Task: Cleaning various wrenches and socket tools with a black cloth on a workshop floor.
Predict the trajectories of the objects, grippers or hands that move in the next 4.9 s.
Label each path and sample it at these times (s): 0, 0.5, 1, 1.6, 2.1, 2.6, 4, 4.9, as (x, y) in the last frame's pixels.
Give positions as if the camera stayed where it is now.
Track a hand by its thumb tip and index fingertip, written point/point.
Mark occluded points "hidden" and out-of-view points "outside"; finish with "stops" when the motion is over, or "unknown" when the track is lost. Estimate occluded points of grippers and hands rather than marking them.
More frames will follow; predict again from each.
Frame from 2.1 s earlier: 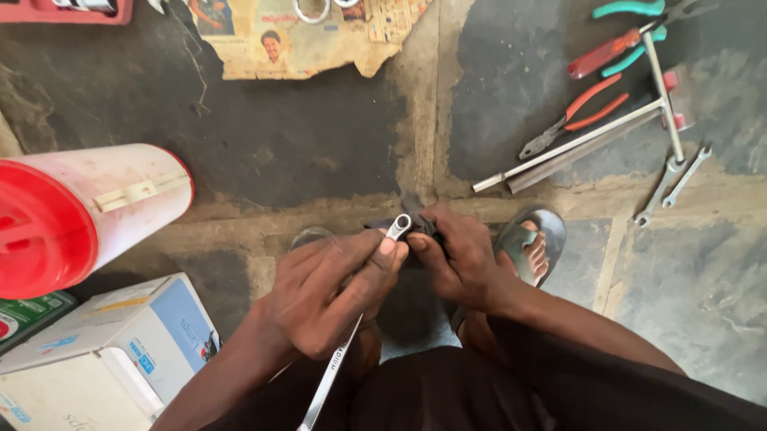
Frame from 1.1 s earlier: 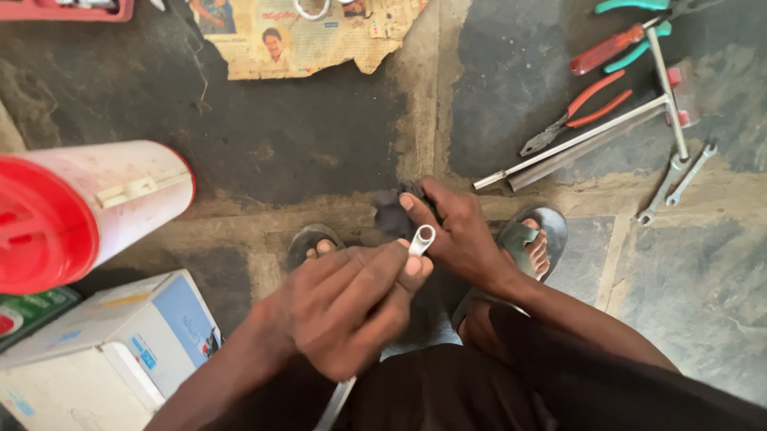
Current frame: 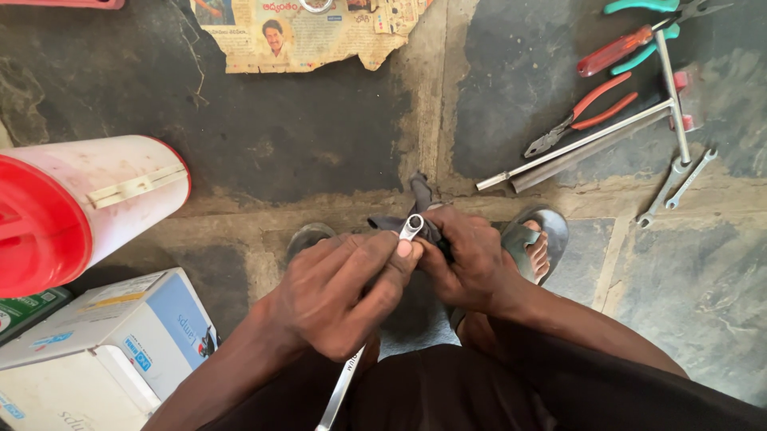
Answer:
silver double-ended ring spanner: (366, 333) (371, 346) (361, 337) (363, 333) (355, 325) (346, 322) (351, 316) (360, 324)
dark grey cleaning cloth: (422, 215) (405, 208) (405, 215) (413, 222) (407, 227) (388, 228) (393, 218) (388, 220)
left hand: (417, 261)/(398, 252) (422, 261)/(392, 279) (403, 265)/(392, 256) (405, 264)/(385, 265) (380, 265)/(387, 244) (368, 251)/(366, 252) (364, 250)/(373, 236) (382, 251)/(379, 248)
right hand: (412, 242)/(417, 222) (417, 202)/(421, 214) (404, 245)/(404, 230) (403, 236)/(414, 242) (387, 232)/(391, 232) (389, 213)/(392, 209) (387, 237)/(382, 211) (387, 231)/(379, 221)

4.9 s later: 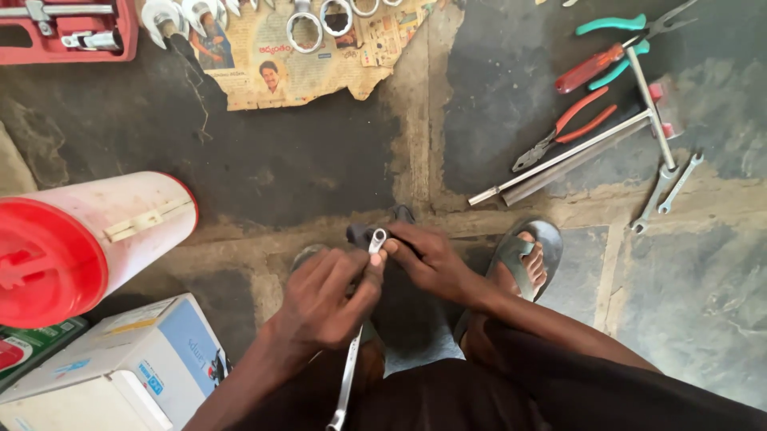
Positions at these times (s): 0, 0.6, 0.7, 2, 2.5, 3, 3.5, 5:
silver double-ended ring spanner: (357, 333) (360, 331) (360, 332) (357, 334) (357, 335) (360, 336) (348, 340) (326, 315)
dark grey cleaning cloth: (386, 235) (385, 236) (386, 236) (401, 242) (400, 244) (397, 245) (398, 251) (417, 230)
left hand: (376, 264)/(373, 262) (377, 263)/(368, 272) (378, 262)/(367, 272) (382, 262)/(372, 268) (382, 270)/(369, 277) (382, 266)/(371, 272) (380, 273)/(372, 273) (374, 252)/(359, 264)
right hand: (385, 245)/(377, 235) (389, 248)/(380, 233) (389, 250)/(381, 237) (405, 251)/(400, 251) (403, 250)/(397, 249) (400, 252)/(402, 262) (393, 246)/(396, 253) (432, 205)/(437, 205)

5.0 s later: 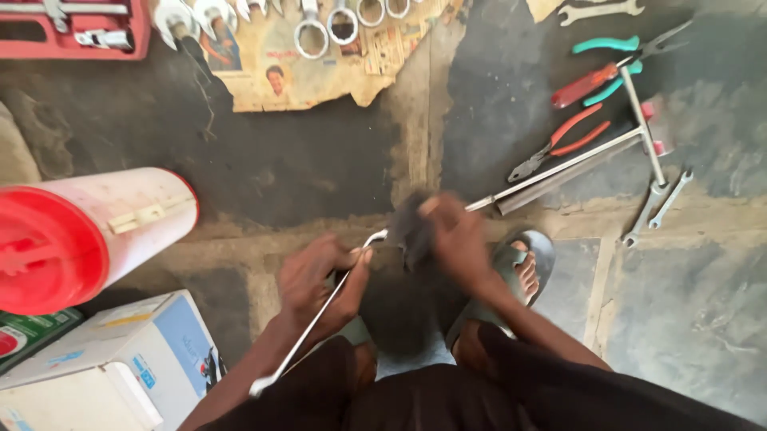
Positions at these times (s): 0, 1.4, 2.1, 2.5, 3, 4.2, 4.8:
silver double-ended ring spanner: (320, 314) (297, 260) (301, 242) (298, 245) (300, 202) (311, 200) (312, 206)
dark grey cleaning cloth: (411, 227) (402, 220) (392, 225) (419, 227) (409, 225) (391, 215) (391, 215)
small green screwdriver: hidden (430, 207) (428, 237) (471, 225) (423, 246) (411, 253) (411, 263)
left hand: (367, 251)/(353, 262) (348, 236)/(336, 243) (370, 240)/(359, 245) (356, 244)/(351, 240) (355, 226)/(348, 226) (352, 226)/(352, 224) (356, 235)/(354, 234)
right hand: (426, 203)/(432, 203) (421, 214)/(414, 206) (402, 249)/(418, 235) (451, 233)/(452, 222) (416, 265)/(406, 234) (406, 265)/(387, 238) (401, 270)/(383, 248)

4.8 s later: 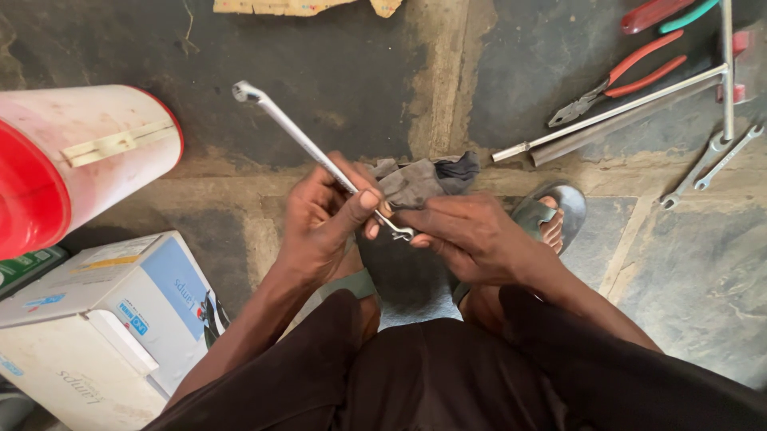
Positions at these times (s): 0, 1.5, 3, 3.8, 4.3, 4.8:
left hand: (372, 196)/(367, 195) (377, 213)/(371, 209) (385, 224)/(381, 218) (382, 229)/(381, 220) (385, 225)/(383, 218) (378, 224)/(376, 218)
right hand: (414, 240)/(397, 213) (425, 249)/(403, 215) (427, 255)/(415, 230) (425, 264)/(415, 240) (418, 262)/(407, 238) (423, 247)/(416, 226)

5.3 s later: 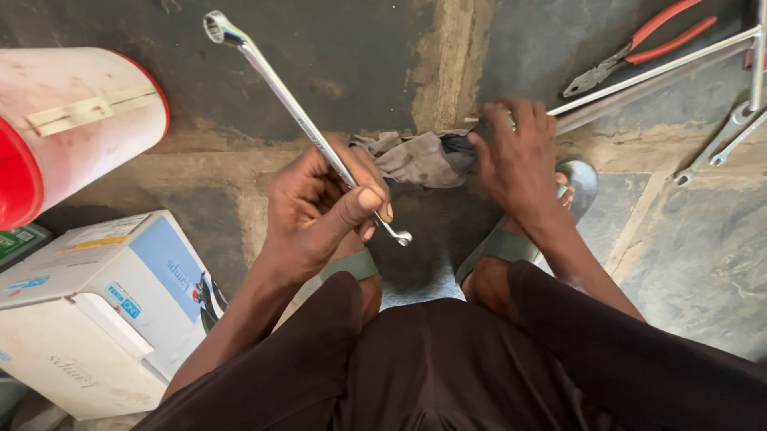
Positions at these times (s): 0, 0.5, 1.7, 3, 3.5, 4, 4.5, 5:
silver double-ended ring spanner: (307, 126) (306, 120) (307, 123) (325, 126) (337, 122) (331, 114) (320, 113) (335, 116)
dark grey cleaning cloth: (419, 158) (417, 181) (416, 129) (450, 148) (447, 157) (435, 155) (440, 141) (441, 138)
small green screwdriver: (501, 119) (496, 118) (496, 118) (496, 118) (496, 118) (488, 120) (441, 195) (427, 177)
left hand: (374, 192)/(368, 195) (373, 184)/(369, 186) (371, 170)/(362, 170) (394, 175)/(395, 167) (431, 218)/(401, 157) (394, 192)/(376, 148) (389, 190)/(367, 142) (373, 168)/(370, 149)
right hand: (470, 141)/(482, 115) (459, 203)/(459, 184) (433, 175)/(446, 159) (446, 224)/(441, 213) (432, 213)/(430, 191) (479, 134)/(486, 106) (460, 198)/(449, 182) (440, 189)/(423, 169)

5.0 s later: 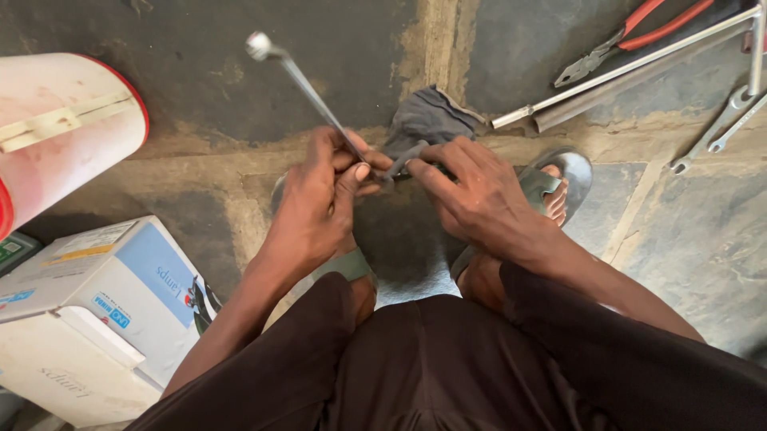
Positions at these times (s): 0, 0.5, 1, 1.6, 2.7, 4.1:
silver double-ended ring spanner: (321, 111) (335, 100) (332, 106) (333, 119) (339, 124) (312, 114)
small green screwdriver: (417, 172) (424, 179) (430, 178) (431, 187) hidden (417, 199)
left hand: (362, 164)/(359, 145) (373, 157)/(373, 146) (364, 156)/(369, 143) (372, 171)/(368, 148) (362, 180)/(364, 153) (365, 181)/(357, 159)
right hand: (433, 184)/(414, 164) (421, 190)/(419, 167) (428, 193)/(423, 174) (421, 198)/(418, 184) (399, 225)/(401, 207) (412, 213)/(412, 193)

